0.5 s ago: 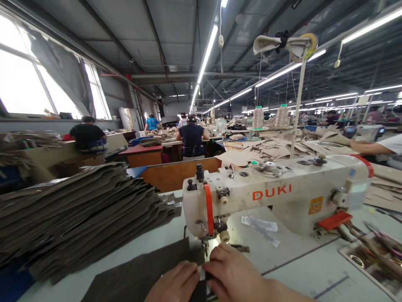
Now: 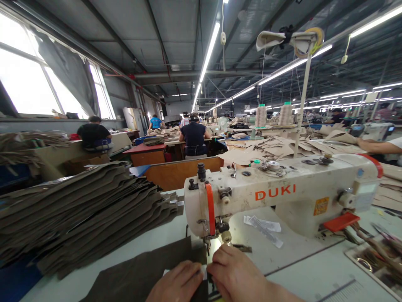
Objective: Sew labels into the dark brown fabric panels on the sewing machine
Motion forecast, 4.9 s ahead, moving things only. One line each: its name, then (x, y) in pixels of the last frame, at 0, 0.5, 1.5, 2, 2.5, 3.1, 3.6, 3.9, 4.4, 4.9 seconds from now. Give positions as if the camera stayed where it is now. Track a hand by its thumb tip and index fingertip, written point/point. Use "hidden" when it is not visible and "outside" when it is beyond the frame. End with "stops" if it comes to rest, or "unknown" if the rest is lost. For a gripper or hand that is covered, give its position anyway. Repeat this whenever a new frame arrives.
dark brown fabric panel: (149, 275) (151, 268) (155, 267) (155, 272) (158, 267) (159, 261) (159, 260) (159, 255) (138, 290) (135, 300)
small white label: (203, 272) (203, 259) (208, 252) (208, 255) (208, 259) hidden hidden hidden (197, 278) (193, 282)
right hand: (215, 280)/(212, 282) (211, 272)/(209, 273) (215, 261)/(214, 265) (216, 270)/(214, 272) (215, 270)/(215, 273) (215, 266)/(216, 271) (215, 266)/(215, 269) (215, 266)/(217, 268) (208, 294)/(206, 296) (208, 299)/(201, 297)

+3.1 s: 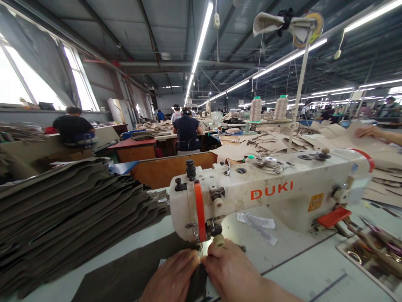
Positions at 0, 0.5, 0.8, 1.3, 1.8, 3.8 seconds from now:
dark brown fabric panel: (143, 270) (143, 269) (143, 263) outside outside (140, 272)
small white label: hidden hidden hidden (186, 285) (182, 291) (198, 258)
left hand: (182, 277)/(200, 262) (181, 272)/(200, 259) (186, 260)/(201, 252) unknown
right hand: (207, 270)/(208, 275) (206, 271)/(207, 273) (207, 269)/(209, 272) outside outside (206, 273)/(205, 271)

